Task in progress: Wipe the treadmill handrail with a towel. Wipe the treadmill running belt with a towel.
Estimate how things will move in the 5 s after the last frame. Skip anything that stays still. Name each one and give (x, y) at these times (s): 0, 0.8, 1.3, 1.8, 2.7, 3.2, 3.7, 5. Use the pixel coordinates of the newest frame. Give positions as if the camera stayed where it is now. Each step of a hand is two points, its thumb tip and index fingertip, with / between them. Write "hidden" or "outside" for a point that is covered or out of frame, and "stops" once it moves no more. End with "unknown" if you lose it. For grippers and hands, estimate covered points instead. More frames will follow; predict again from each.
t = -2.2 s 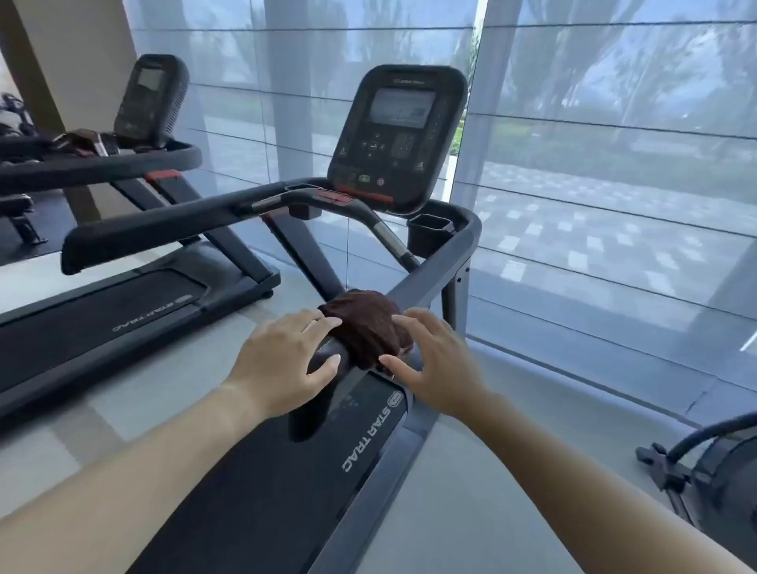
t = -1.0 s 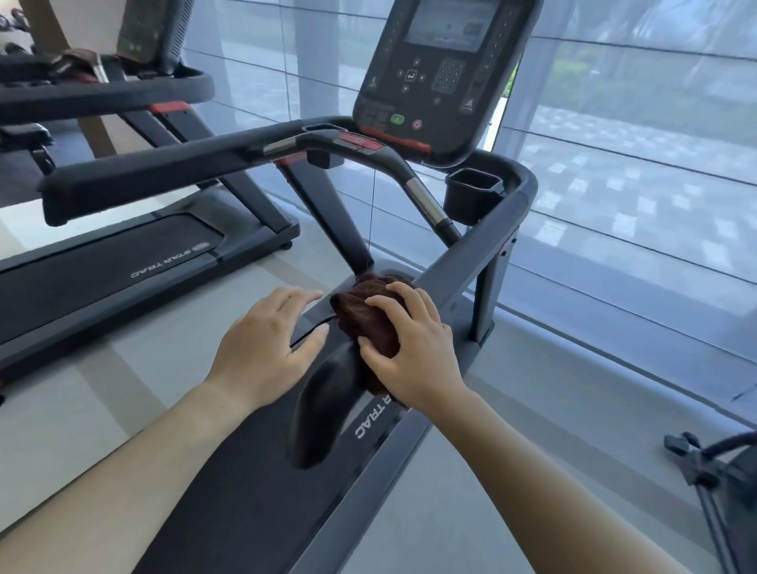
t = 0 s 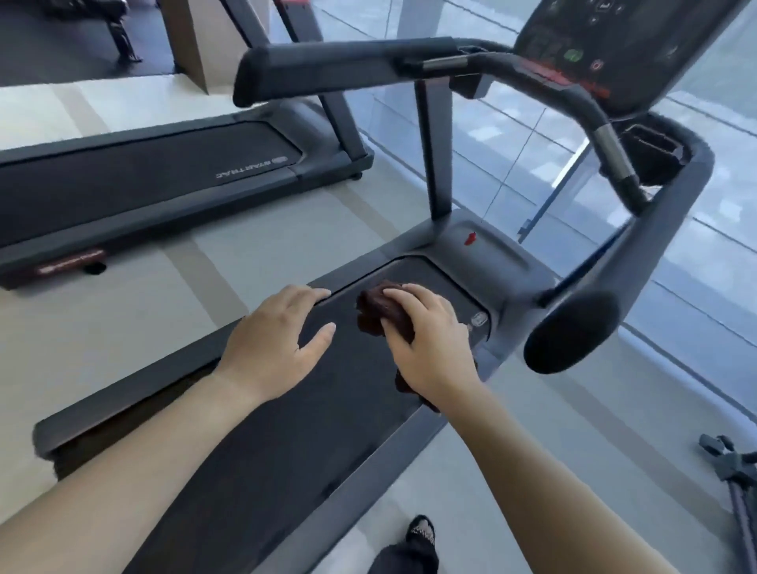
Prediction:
dark brown towel: (395, 324) (341, 388) (371, 381) (395, 369) (443, 317) (452, 313) (456, 316) (457, 303)
left hand: (331, 322)/(331, 291) (323, 394)/(318, 379) (361, 382)/(353, 373) (383, 369)/(377, 359) (427, 329)/(419, 320) (427, 327)/(419, 318) (442, 326)/(438, 316) (442, 304)/(435, 294)
right hand: (387, 317)/(384, 288) (337, 386)/(334, 374) (368, 385)/(364, 374) (389, 370)/(386, 360) (434, 321)/(431, 310) (444, 311)/(441, 303) (451, 319)/(448, 304) (453, 307)/(448, 294)

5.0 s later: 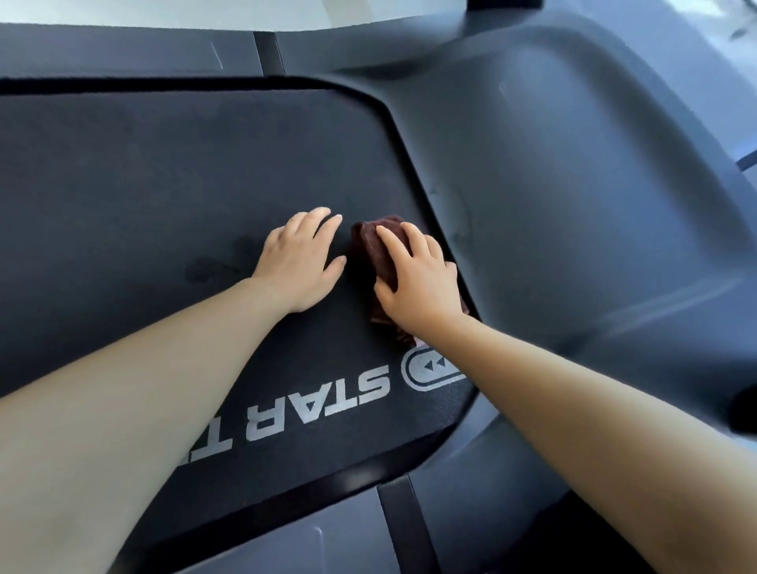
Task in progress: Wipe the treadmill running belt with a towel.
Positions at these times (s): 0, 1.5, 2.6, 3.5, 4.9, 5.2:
dark brown towel: (396, 272) (366, 171) (348, 127) (329, 121) (348, 192) (348, 239)
left hand: (341, 255)/(334, 211) (323, 209)/(308, 173) (286, 179)/(281, 150) (286, 179)/(282, 148) (282, 177)/(268, 144) (267, 223)/(258, 192)
right hand: (379, 279)/(383, 227) (343, 161)/(349, 123) (328, 114)/(335, 82) (309, 110)/(313, 76) (326, 183)/(332, 143) (321, 226)/(331, 186)

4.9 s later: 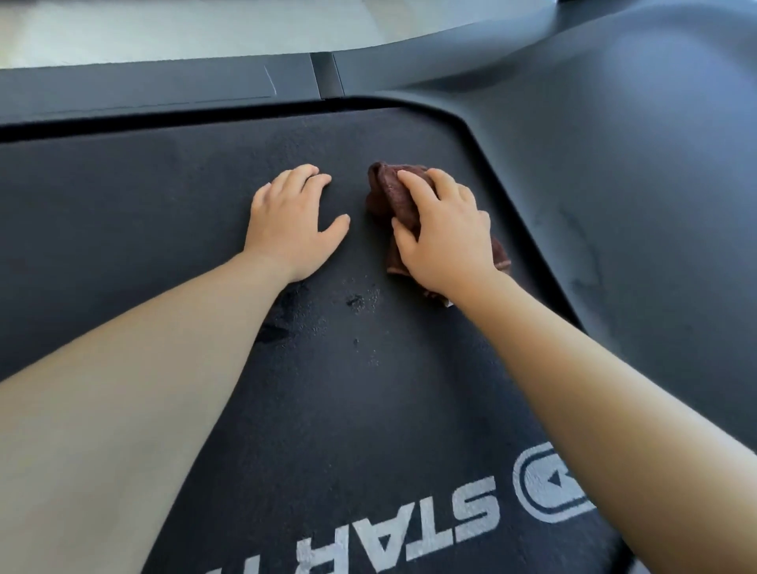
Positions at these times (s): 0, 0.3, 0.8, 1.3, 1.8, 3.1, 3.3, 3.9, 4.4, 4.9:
dark brown towel: (423, 230) (427, 291) (398, 321) (395, 335) (480, 436) (377, 390) (360, 420) (331, 469) (285, 356) (297, 228)
left hand: (342, 214)/(326, 176) (325, 272)/(314, 233) (295, 341)/(283, 287) (295, 341)/(283, 287) (324, 403)/(321, 345) (243, 466)/(256, 391) (237, 411)/(241, 345) (235, 397)/(237, 331) (197, 380)/(190, 319) (222, 239)/(205, 202)
right hand: (396, 219)/(404, 170) (393, 276)/(406, 224) (358, 312)/(370, 254) (353, 318)/(366, 262) (453, 425)/(463, 355) (329, 381)/(349, 315) (325, 439)/(343, 346) (299, 472)/(308, 376) (253, 362)/(255, 280) (273, 222)/(286, 168)

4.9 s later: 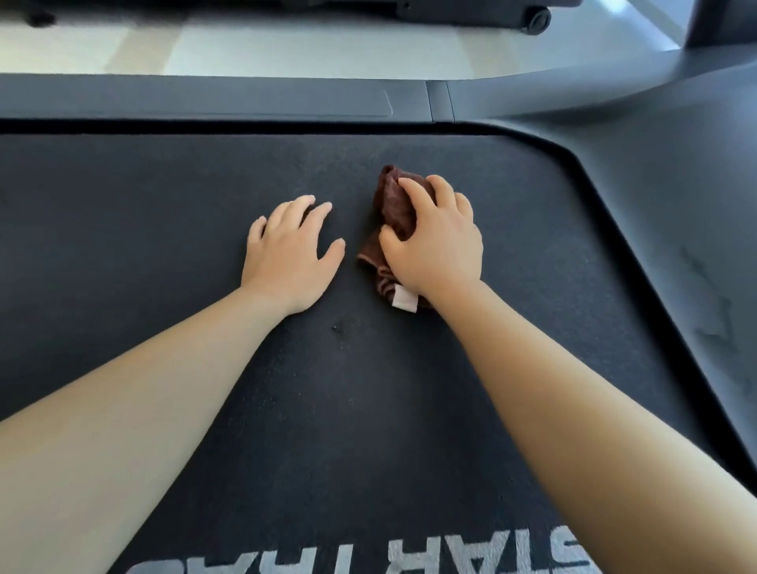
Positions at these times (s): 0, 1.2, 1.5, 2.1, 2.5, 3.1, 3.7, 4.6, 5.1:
dark brown towel: (405, 234) (379, 275) (336, 301) (291, 294) (298, 277) (329, 166) (308, 187) (246, 372) (192, 439)
left hand: (336, 235)/(324, 200) (299, 279)/(304, 237) (229, 311)/(243, 262) (215, 317)/(233, 269) (221, 257)/(227, 217) (232, 246)/(241, 205) (234, 247)/(242, 207) (131, 447)/(166, 366) (48, 507)/(110, 425)
right hand: (386, 225)/(404, 179) (356, 277)/(374, 219) (298, 284)/(337, 230) (263, 274)/(282, 223) (272, 256)/(286, 212) (304, 151)/(321, 120) (285, 178)/(299, 140) (212, 358)/(227, 301) (160, 440)/(166, 367)

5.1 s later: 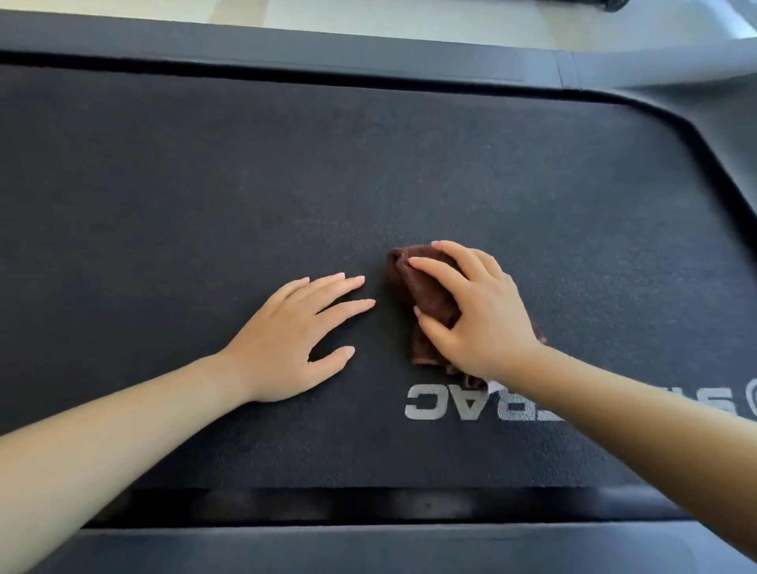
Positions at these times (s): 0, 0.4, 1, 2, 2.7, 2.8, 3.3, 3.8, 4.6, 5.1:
dark brown towel: (441, 310) (445, 317) (419, 168) (399, 218) (385, 312) (385, 341) (390, 358) (454, 405) (353, 379) (320, 281)
left hand: (353, 344)/(372, 299) (351, 348)/(372, 301) (335, 176)/(335, 147) (316, 206)/(318, 179) (297, 334)/(295, 280) (299, 349)/(298, 287) (288, 361)/(298, 299) (359, 422)/(365, 357) (245, 389)/(264, 329) (237, 264)/(243, 222)
right hand: (419, 309)/(415, 260) (426, 330)/(423, 276) (401, 153)/(406, 119) (368, 216)/(372, 170) (358, 323)/(355, 266) (360, 354)/(359, 293) (364, 368)/(365, 305) (429, 426)/(427, 353) (322, 379)/(324, 318) (301, 276)/(305, 227)

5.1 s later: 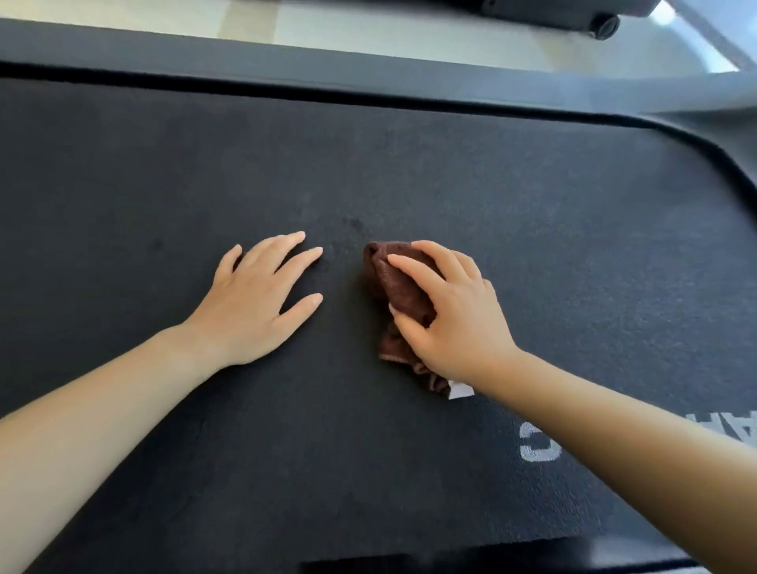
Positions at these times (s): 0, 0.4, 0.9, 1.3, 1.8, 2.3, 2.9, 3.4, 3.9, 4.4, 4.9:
dark brown towel: (412, 311) (388, 178) (387, 156) (384, 131) (380, 222) (375, 207) (352, 304) (325, 250) (291, 331) (268, 268) (264, 407)
left hand: (316, 294)/(315, 248) (320, 226)/(326, 191) (319, 194)/(321, 159) (319, 195)/(320, 160) (316, 196)/(318, 162) (284, 286)/(282, 242) (240, 304)/(269, 265) (230, 302)/(261, 266) (181, 337)/(216, 303) (182, 340)/(215, 302) (112, 399)/(163, 344)
right hand: (393, 306)/(391, 255) (370, 160)/(378, 128) (370, 136)/(379, 107) (366, 120)/(376, 90) (351, 214)/(367, 172) (348, 198)/(358, 160) (332, 301)/(345, 251) (303, 235)/(316, 194) (261, 332)/(273, 272) (236, 258)/(251, 209) (240, 423)/(251, 341)

